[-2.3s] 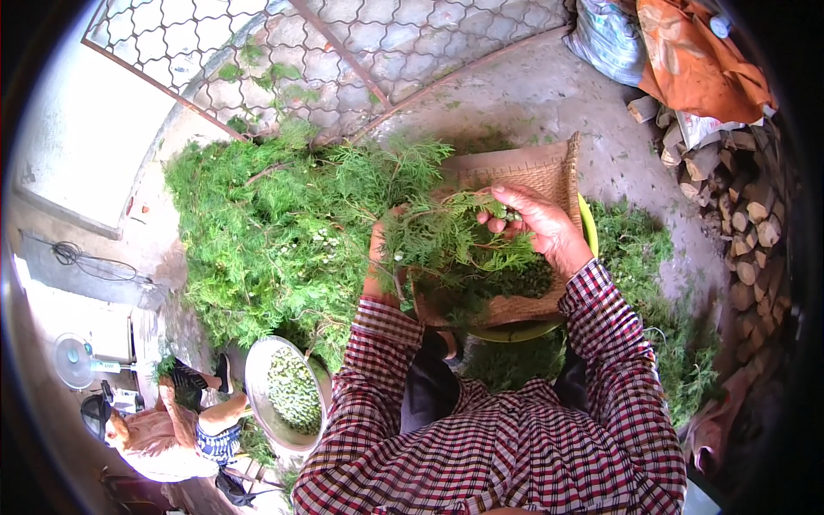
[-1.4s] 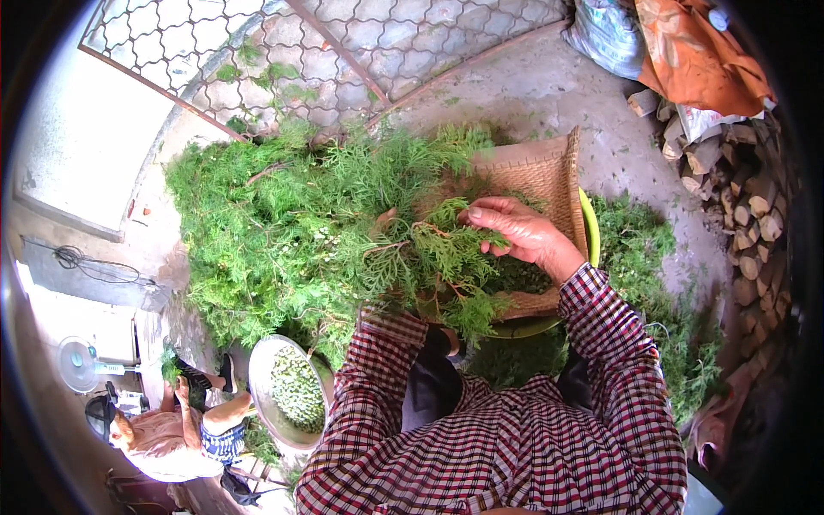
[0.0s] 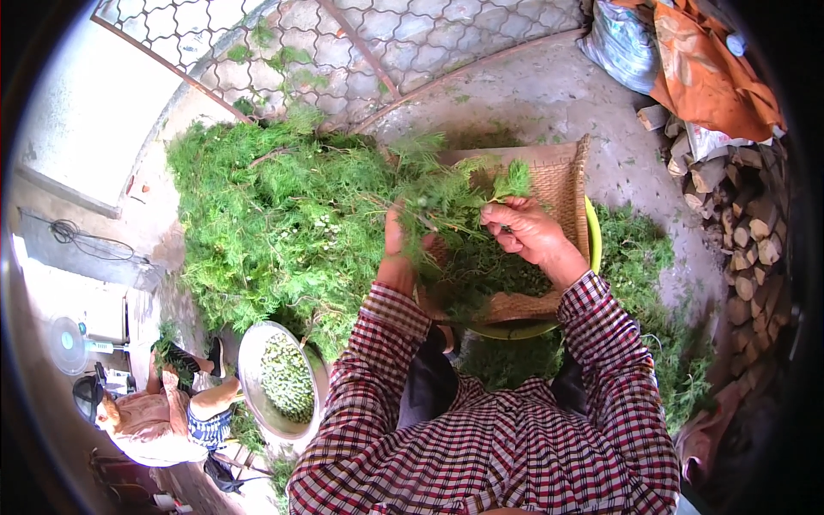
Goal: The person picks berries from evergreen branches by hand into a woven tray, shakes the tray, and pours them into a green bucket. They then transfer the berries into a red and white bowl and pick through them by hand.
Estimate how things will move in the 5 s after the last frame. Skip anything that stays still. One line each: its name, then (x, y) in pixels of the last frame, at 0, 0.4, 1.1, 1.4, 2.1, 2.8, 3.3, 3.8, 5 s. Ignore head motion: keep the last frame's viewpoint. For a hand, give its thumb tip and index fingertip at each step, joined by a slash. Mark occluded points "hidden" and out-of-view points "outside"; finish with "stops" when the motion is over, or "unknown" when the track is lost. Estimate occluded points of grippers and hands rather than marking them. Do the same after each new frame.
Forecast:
leafy evergreen branch: (435, 203) (427, 199) (437, 199) (431, 201) (456, 192) (458, 216) (445, 222) (449, 221) (432, 229)
left hand: (396, 193)/(416, 187) (400, 187)/(418, 182) (436, 192)/(444, 191) (409, 187)/(422, 185) (447, 188)/(468, 186) (450, 205)/(484, 211) (418, 188)/(428, 188) (413, 193)/(422, 197) (447, 251)/(450, 245)
right hand: (486, 212)/(492, 217) (504, 230)/(501, 210) (494, 239)/(492, 226) (514, 233)/(507, 211) (507, 223)/(504, 188) (497, 240)/(484, 210) (544, 195)/(550, 181) (510, 221)/(510, 200) (517, 237)/(523, 207)

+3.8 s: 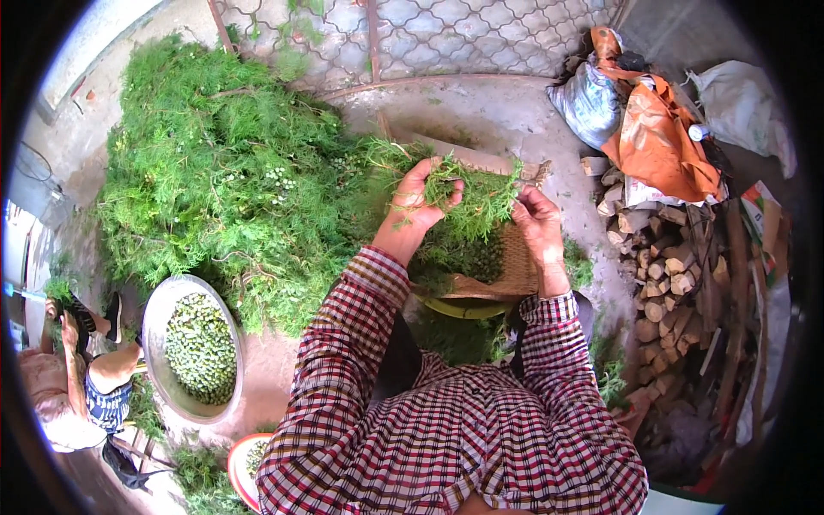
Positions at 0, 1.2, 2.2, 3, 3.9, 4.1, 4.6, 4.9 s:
leafy evergreen branch: (457, 191) (434, 195) (639, 287) hidden hidden hidden hidden hidden
left hand: (433, 156)/(438, 162) (445, 218)/(444, 215) (454, 180)/(467, 181) (414, 162)/(433, 166) (401, 167)/(419, 169) unknown
right hand: (511, 203)/(513, 187) (512, 218)/(519, 196) (637, 334)/(649, 315) (429, 263)/(429, 245) (472, 257)/(463, 243) (458, 256)/(451, 249) (470, 210)/(488, 175) (470, 217)/(477, 204)

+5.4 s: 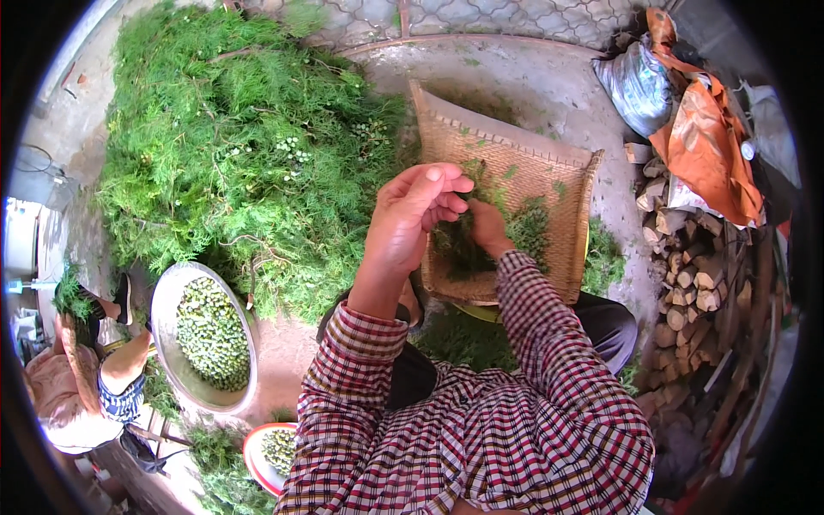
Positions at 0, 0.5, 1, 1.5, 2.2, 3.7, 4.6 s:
bunch of loose evergreen sprigs: (461, 225) (477, 229) (476, 221) (467, 227) (480, 232) (702, 296) hidden
right hand: (466, 219)/(467, 197) (489, 249)/(507, 218) (484, 224)/(488, 183) (467, 248)/(466, 218) (495, 259)/(512, 236) (677, 324)/(680, 313) (508, 266)/(518, 251)

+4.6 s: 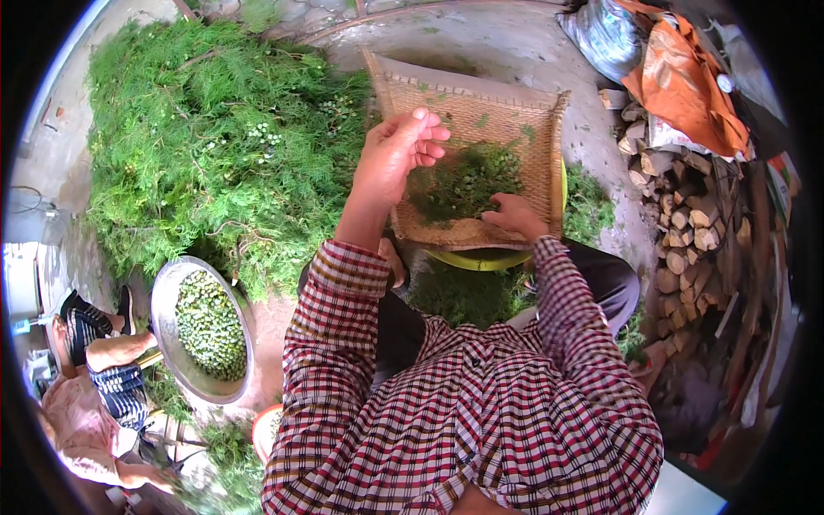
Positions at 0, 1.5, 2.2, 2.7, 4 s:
right hand: (488, 215)/(497, 200) (459, 193)/(455, 183) (433, 139)/(443, 113) (490, 137)/(512, 119) (492, 198)/(491, 177)

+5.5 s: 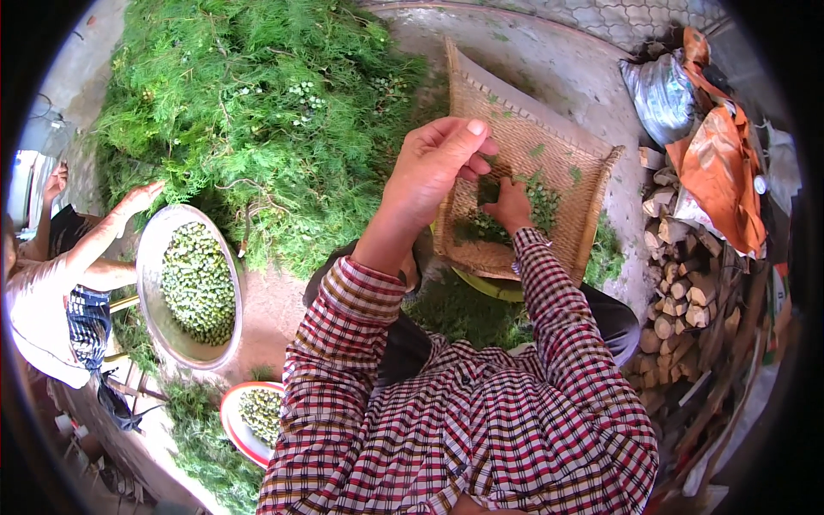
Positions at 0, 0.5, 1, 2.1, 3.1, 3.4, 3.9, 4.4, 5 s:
small clump of evergreen bits: (488, 196) (516, 231) (479, 219) (557, 223) (625, 359) hidden hidden hidden hidden
right hand: (489, 204)/(503, 186) (518, 225)/(537, 216) (496, 222)/(498, 199) (548, 231)/(553, 212) (615, 370)/(629, 367) (634, 338)/(645, 334) (620, 289)/(630, 280) (597, 265)/(604, 255) (568, 238)/(580, 238)

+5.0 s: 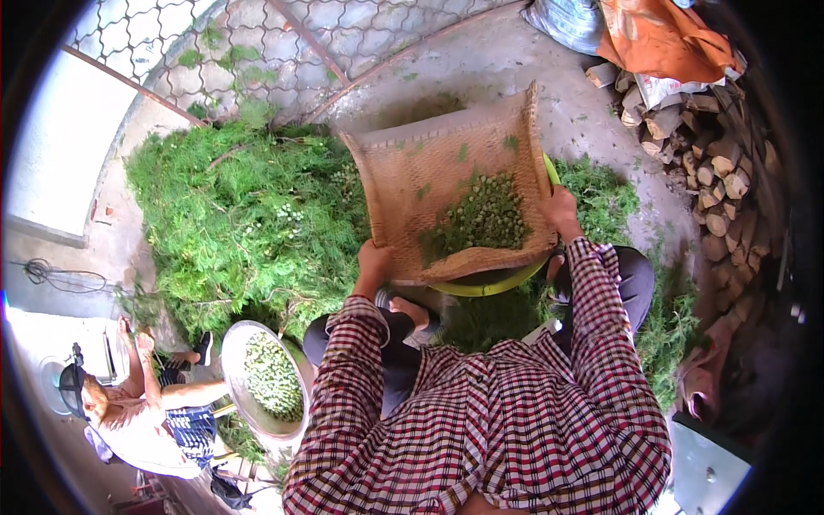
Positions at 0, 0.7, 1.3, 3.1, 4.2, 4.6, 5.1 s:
woven tray: (453, 193) (468, 249) (470, 242) (477, 238) (480, 258) (478, 245) (474, 246)
left hand: (393, 248)/(385, 244) (387, 300)/(382, 297) (388, 303)/(380, 301) (395, 299)/(385, 295) (397, 310)/(390, 307) (398, 304)/(388, 300) (394, 310)/(386, 304)
right hand: (537, 204)/(553, 196) (561, 245)/(574, 234) (566, 253)/(573, 249) (579, 254)/(589, 245) (574, 268)/(585, 259) (575, 259)/(587, 250) (569, 260)/(578, 250)

